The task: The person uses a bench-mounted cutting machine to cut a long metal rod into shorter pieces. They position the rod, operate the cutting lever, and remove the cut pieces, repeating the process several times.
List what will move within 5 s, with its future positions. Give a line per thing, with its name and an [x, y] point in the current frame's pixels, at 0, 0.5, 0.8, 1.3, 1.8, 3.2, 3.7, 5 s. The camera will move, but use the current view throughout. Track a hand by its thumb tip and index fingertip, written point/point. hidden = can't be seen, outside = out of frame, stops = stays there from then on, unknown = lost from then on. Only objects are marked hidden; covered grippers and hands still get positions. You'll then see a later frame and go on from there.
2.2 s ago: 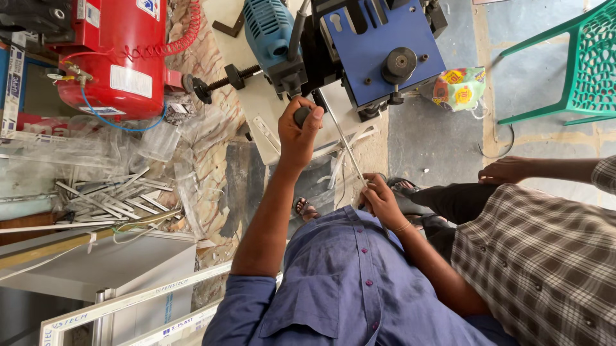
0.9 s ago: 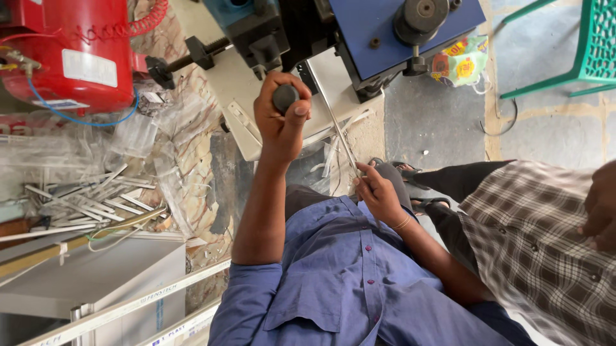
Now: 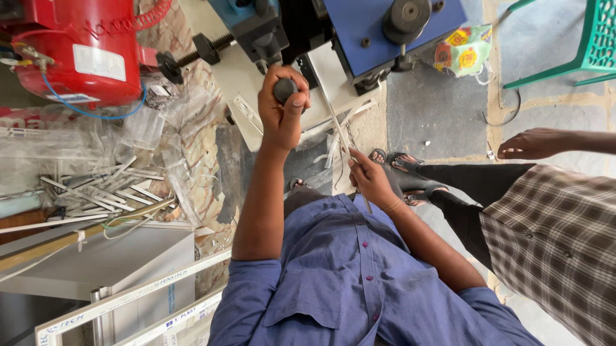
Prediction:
cutting machine's sliding head with black lever handle: [285, 91] outside outside [238, 3] [248, 31] [260, 30] [240, 9] [276, 69]
long thin metal rod: [334, 117] [321, 54] [323, 57] [326, 65] [334, 72] [324, 83] [315, 79] [328, 86]
left hand: [299, 92]/[300, 85] [273, 7]/outside [279, 17]/outside [258, 9]/outside outside/[263, 39] [263, 0]/[274, 44] outside/[253, 17] [281, 49]/[293, 77]
right hand: [351, 163]/[347, 151] [345, 131]/[347, 115] [352, 133]/[351, 118] [355, 137]/[352, 121] [362, 133]/[352, 125] [348, 146]/[337, 138] [347, 150]/[341, 142] [346, 130]/[343, 122]

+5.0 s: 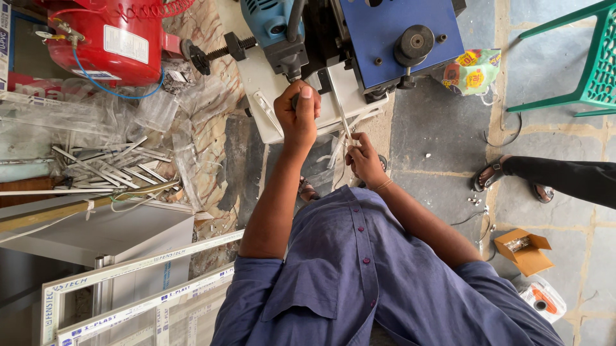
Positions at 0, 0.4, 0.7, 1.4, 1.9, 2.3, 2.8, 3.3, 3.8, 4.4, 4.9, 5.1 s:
cutting machine's sliding head with black lever handle: [299, 102] [304, 97] [302, 91] [276, 48] [271, 50] [276, 84] [283, 114] [288, 110] [297, 99] [281, 43] [276, 49] [278, 54]
long thin metal rod: [339, 106] [337, 106] [335, 102] [323, 88] [324, 88] [324, 100] [328, 111] [335, 115] [333, 109] [329, 89] stops
left hand: [306, 89]/[312, 108] [312, 83]/[316, 105] [309, 75]/[314, 97] [280, 21]/[289, 53] [271, 28]/[281, 58] [278, 68]/[286, 91] [287, 105]/[296, 115] [289, 109]/[302, 108] [298, 95]/[308, 99] [280, 25]/[293, 43] [273, 33]/[287, 49] [275, 39]/[290, 54]
right hand: [350, 146]/[348, 138] [347, 146]/[344, 137] [346, 147]/[344, 137] [340, 151]/[339, 142] [342, 149]/[339, 141] [340, 148]/[337, 139] [336, 142]/[335, 133] [347, 163]/[352, 152] [345, 157]/[348, 146] [348, 155]/[350, 145] stops

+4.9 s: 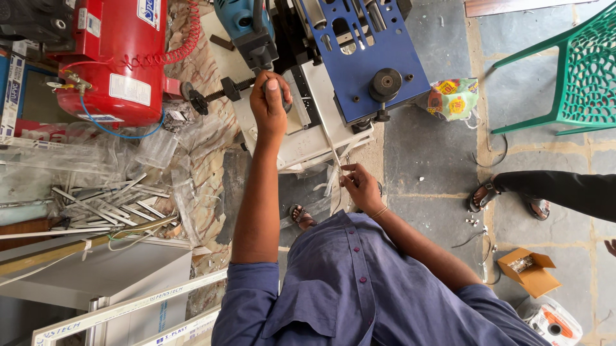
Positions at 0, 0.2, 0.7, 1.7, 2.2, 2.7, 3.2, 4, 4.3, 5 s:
cutting machine's sliding head with black lever handle: [273, 92] [275, 96] [288, 133] [292, 136] [275, 102] [271, 108] [281, 128] [276, 151] [279, 152] [276, 117]
long thin metal rod: [321, 119] [322, 121] [326, 136] [321, 141] [312, 125] [314, 125] [317, 127] [330, 150] [329, 156] [343, 155]
left hand: [270, 80]/[282, 91] [272, 85]/[284, 95] [290, 130]/[298, 133] [293, 133]/[303, 136] [273, 94]/[284, 101] [270, 104]/[280, 108] [281, 128]/[291, 128] [271, 150]/[283, 141] [273, 153]/[280, 145] [267, 113]/[279, 101]
right hand: [342, 178]/[344, 169] [342, 179]/[344, 169] [342, 180]/[343, 170] [337, 180]/[338, 171] [335, 178]/[336, 168] [337, 173]/[338, 164] [332, 161]/[333, 151] [323, 164]/[321, 148] [320, 164]/[321, 151] [330, 169]/[329, 155]

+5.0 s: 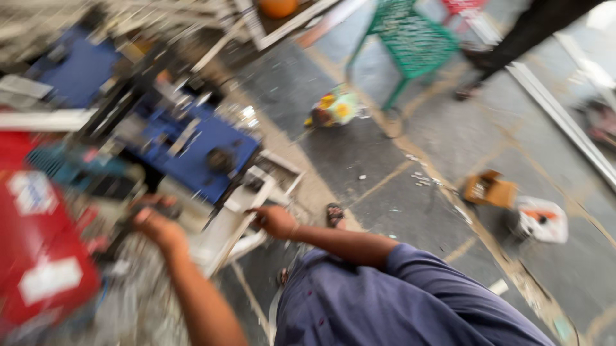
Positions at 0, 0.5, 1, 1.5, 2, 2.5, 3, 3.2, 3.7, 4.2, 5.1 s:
cutting machine's sliding head with black lever handle: [152, 211] [116, 223] [132, 244] [135, 239] [131, 218] [148, 204] [145, 204] [146, 203] [145, 205] stops
long thin metal rod: [234, 203] [197, 199] [202, 205] [200, 206] [196, 197] [198, 192] [196, 191] [196, 191] [196, 191] [196, 191] [205, 194]
short white slotted fitting: [111, 259] [111, 259] [111, 259] [111, 259] [111, 259] [111, 259] [111, 259] [133, 253] [188, 237] [220, 219] [206, 246]
left hand: [134, 213]/[151, 197] [134, 220]/[153, 205] [161, 251]/[179, 229] [166, 248]/[182, 224] [164, 215]/[167, 200] [179, 197]/[172, 189] [176, 197]/[168, 188] [176, 195]/[169, 187] [174, 200]/[169, 189] [225, 226]/[217, 219] [254, 245]/[261, 237]
right hand: [248, 222]/[239, 211] [246, 220]/[239, 207] [241, 220]/[233, 208] [239, 221]/[232, 209] [243, 215]/[234, 204] [249, 209]/[240, 198] [242, 206]/[235, 191] [214, 249]/[209, 229] [260, 220]/[257, 214] [279, 210]/[274, 201] [255, 211]/[260, 204]

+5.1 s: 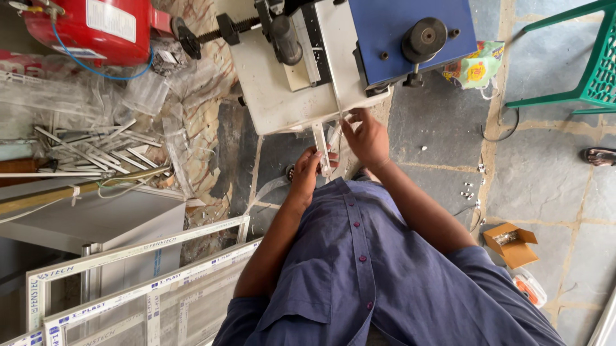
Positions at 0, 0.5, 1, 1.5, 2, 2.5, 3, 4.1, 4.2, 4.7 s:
long thin metal rod: [330, 72] [337, 93] [337, 94] [330, 97] [323, 88] [324, 86] [325, 89] [330, 101] [330, 104] [326, 107]
short white slotted fitting: [321, 150] [313, 152] [319, 151] [322, 146] [331, 148] [331, 141] [332, 145] [325, 149] [317, 147] [318, 149]
left hand: [318, 152]/[329, 148] [308, 152]/[320, 144] [325, 160]/[322, 141] [323, 164]/[323, 139] [328, 162]/[331, 143] [335, 162]/[333, 144] [333, 166]/[333, 146] [319, 160]/[330, 146] [313, 155]/[325, 145] [304, 146]/[322, 151]
right hand: [343, 121]/[352, 117] [353, 152]/[354, 161] [352, 157]/[351, 166] [344, 160]/[345, 169] [336, 164]/[341, 175] [340, 163]/[336, 174] [338, 168]/[338, 160] [344, 184]/[346, 191] [344, 186]/[346, 193] [337, 188]/[340, 192]

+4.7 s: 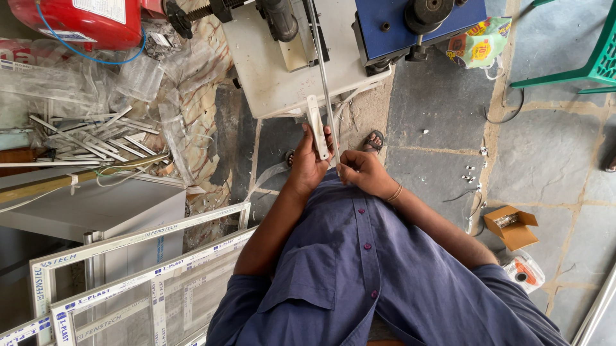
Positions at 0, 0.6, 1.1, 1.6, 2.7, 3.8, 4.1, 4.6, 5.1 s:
long thin metal rod: [324, 82] [325, 77] [322, 73] [322, 67] [326, 73] [328, 70] [330, 71] [325, 74] [325, 73]
short white slotted fitting: [318, 127] [332, 136] [332, 136] [332, 129] [335, 135] [337, 139] stops
left hand: [303, 126]/[322, 131] [323, 132]/[336, 128] [330, 127]/[337, 126] [335, 126]/[341, 115] [327, 121]/[344, 122] [326, 125]/[348, 129] [326, 128]/[350, 130] [325, 131]/[344, 134] [327, 129]/[348, 125]
right hand: [338, 168]/[341, 172] [341, 163]/[345, 161] [338, 163]/[342, 159] [337, 151]/[338, 154] [344, 148]/[336, 156] [342, 153]/[334, 155] [342, 153]/[333, 155] [338, 158]/[332, 159] [343, 158]/[331, 151]

